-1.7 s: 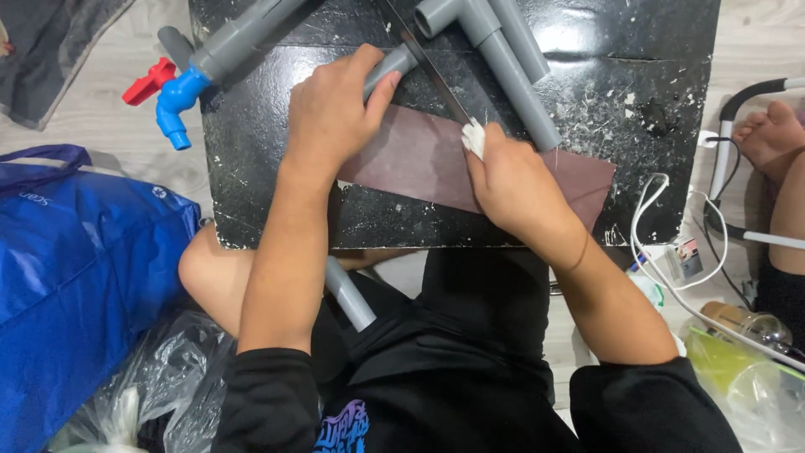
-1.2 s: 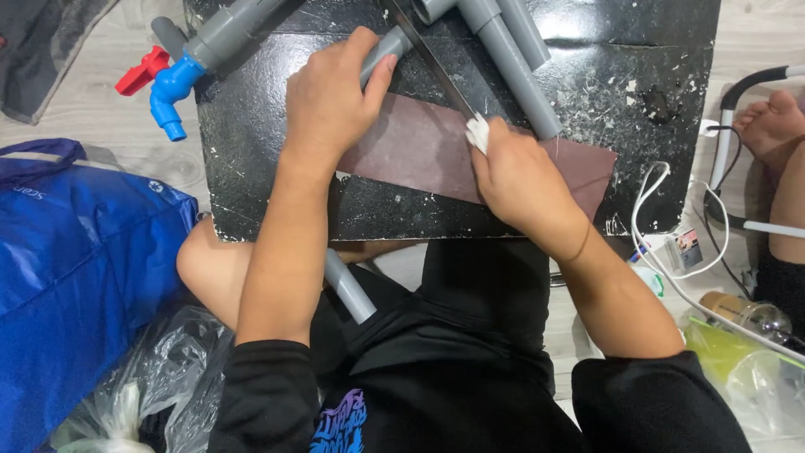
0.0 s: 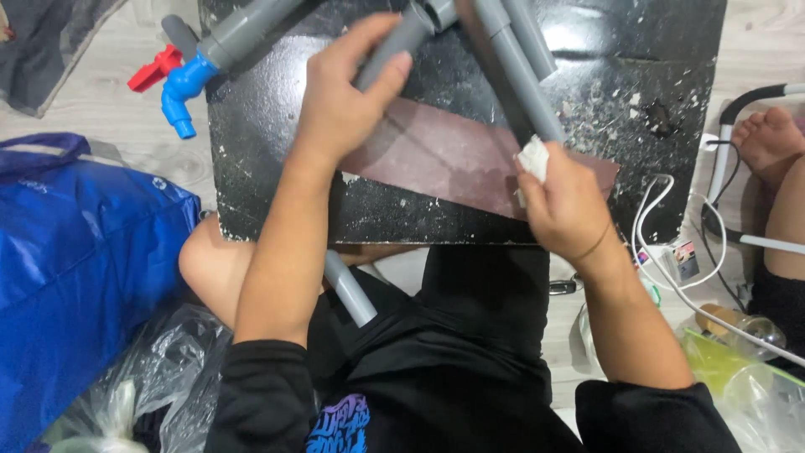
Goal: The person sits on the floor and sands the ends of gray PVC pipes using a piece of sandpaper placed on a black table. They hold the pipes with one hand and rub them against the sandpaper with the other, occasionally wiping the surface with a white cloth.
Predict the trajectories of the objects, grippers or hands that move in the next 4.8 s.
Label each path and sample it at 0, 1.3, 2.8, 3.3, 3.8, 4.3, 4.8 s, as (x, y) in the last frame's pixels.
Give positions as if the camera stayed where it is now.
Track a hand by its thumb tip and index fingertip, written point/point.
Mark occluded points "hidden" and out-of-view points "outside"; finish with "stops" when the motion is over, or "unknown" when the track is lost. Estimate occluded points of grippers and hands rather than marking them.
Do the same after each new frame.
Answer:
short gray PVC pipe: (392, 48) (407, 67) (397, 65) (404, 61) (401, 61) (382, 61) (395, 65)
hacksaw blade with white cloth grip: (501, 83) (453, 85) (455, 90) (452, 77) stops
left hand: (400, 66)/(399, 22) (417, 78)/(406, 48) (408, 70)/(396, 44) (414, 72)/(403, 46) (410, 72)/(398, 53) (399, 67)/(385, 48) (395, 86)/(393, 53)
right hand: (524, 175)/(524, 159) (481, 154)/(495, 141) (483, 154)/(494, 134) (473, 141)/(493, 139) (484, 147)/(496, 138) (480, 147)/(489, 136) (487, 160)/(493, 149)

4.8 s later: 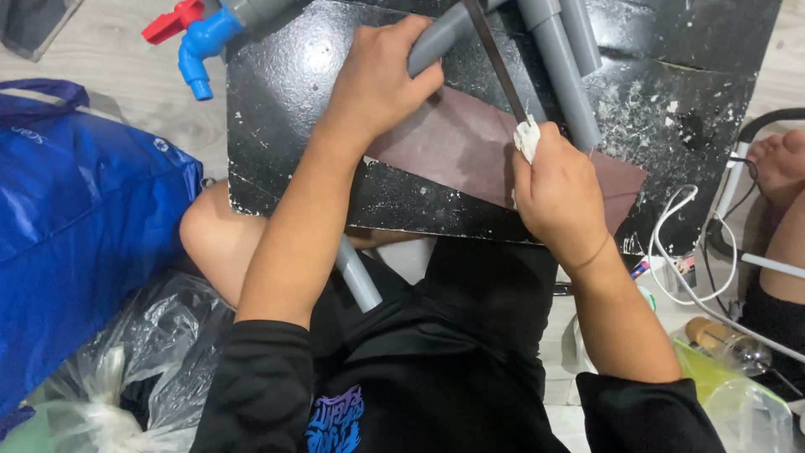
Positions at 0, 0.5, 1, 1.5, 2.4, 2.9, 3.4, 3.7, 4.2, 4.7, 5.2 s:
hacksaw blade with white cloth grip: (498, 67) (498, 69) (501, 69) (497, 70) (496, 87) (496, 79) (490, 68) (496, 81) (490, 69) (483, 76) (498, 85)
right hand: (518, 156)/(526, 145) (520, 153)/(531, 142) (522, 152)/(536, 143) (518, 152)/(528, 143) (520, 164)/(527, 146) (518, 162)/(530, 141) (507, 144)/(523, 130) (515, 162)/(526, 136) (506, 141)/(518, 124) (505, 150)/(519, 137) (516, 164)/(528, 150)

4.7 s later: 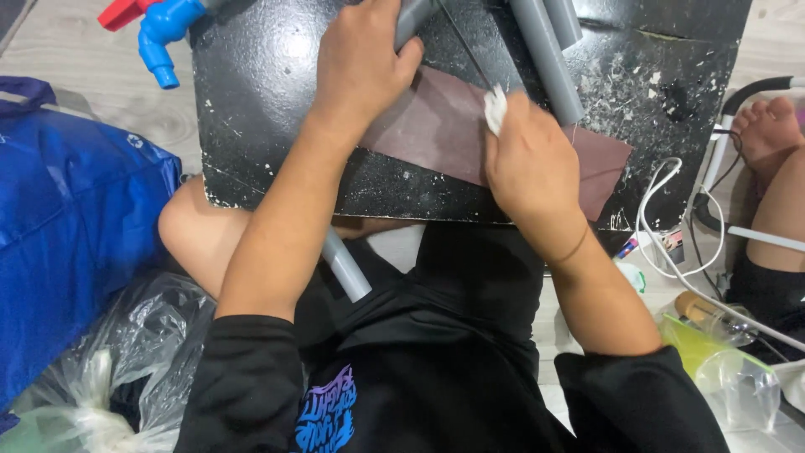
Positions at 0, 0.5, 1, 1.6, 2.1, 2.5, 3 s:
short gray PVC pipe: (414, 16) (406, 15) (411, 17) (414, 17) (427, 28) (435, 38) (442, 44)
hacksaw blade with white cloth grip: (467, 48) (482, 57) (480, 56) (481, 42) (565, 49) (572, 55) (592, 52)
left hand: (405, 37)/outside (404, 36)/outside (407, 38)/outside (409, 38)/outside (411, 49)/(421, 4) (418, 54)/(423, 24) (434, 65)/(442, 33)
right hand: (491, 126)/(506, 111) (503, 141)/(515, 126) (503, 141)/(515, 124) (501, 127)/(516, 112) (554, 128)/(550, 121) (561, 129)/(558, 131) (568, 120)/(561, 127)

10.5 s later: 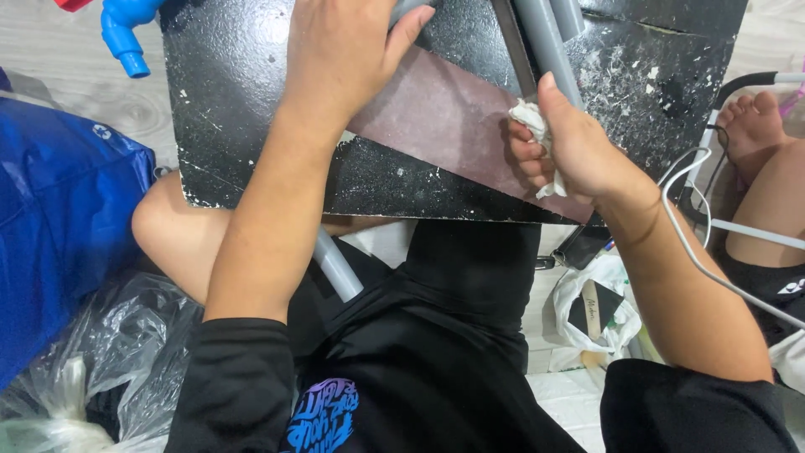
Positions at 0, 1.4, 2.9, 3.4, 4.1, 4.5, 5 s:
short gray PVC pipe: (405, 8) (400, 20) (399, 24) (402, 23) (412, 26) stops
hacksaw blade with white cloth grip: (513, 50) (468, 52) (483, 53) (480, 48) (482, 76) (480, 70) (463, 42)
left hand: (429, 9)/outside (421, 40)/(369, 36) (398, 30)/(378, 14) (399, 32)/(388, 9) (403, 44)/(387, 11) (402, 48)/(390, 9) (408, 52)/(392, 10)
right hand: (549, 70)/(528, 139) (485, 115)/(506, 161) (492, 107)/(500, 149) (489, 100)/(498, 147) (491, 127)/(504, 158) (491, 121)/(503, 143) (473, 87)/(484, 121)

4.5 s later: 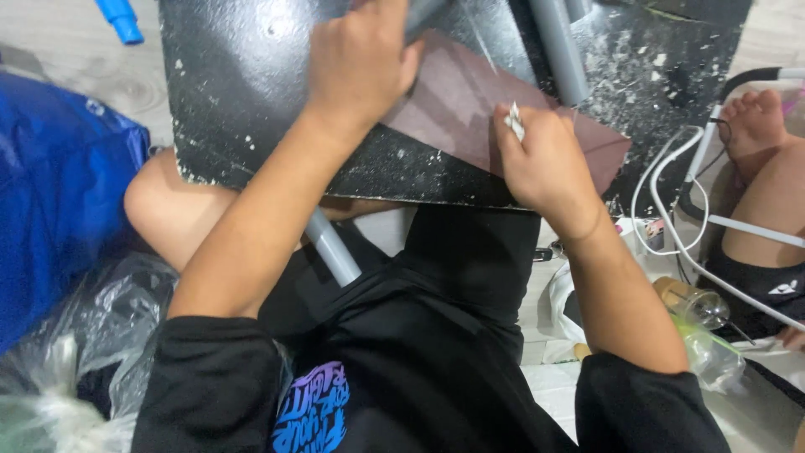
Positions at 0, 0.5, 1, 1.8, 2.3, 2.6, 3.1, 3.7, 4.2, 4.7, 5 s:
short gray PVC pipe: (421, 13) (423, 15) (417, 9) (424, 13) (434, 15) outside (415, 2) (418, 12) (424, 8) outside outside
hacksaw blade with white cloth grip: (489, 58) (473, 29) (492, 52) (498, 51) (476, 21) (493, 27) (465, 21) (476, 15) (479, 26) (487, 25) (480, 22)
left hand: (410, 33)/outside (416, 38)/outside (411, 27)/outside (415, 31)/outside (418, 42)/outside (406, 25)/outside (402, 23)/outside (409, 40)/outside (394, 30)/outside (406, 37)/outside (394, 30)/outside
right hand: (498, 110)/(509, 134) (482, 75)/(491, 111) (502, 112)/(514, 144) (520, 106)/(527, 135) (494, 66)/(501, 95) (506, 66)/(513, 96) (485, 76)/(484, 95) (480, 49)/(491, 63) (491, 64)/(493, 70) (511, 80)/(515, 101) (502, 73)/(510, 101)

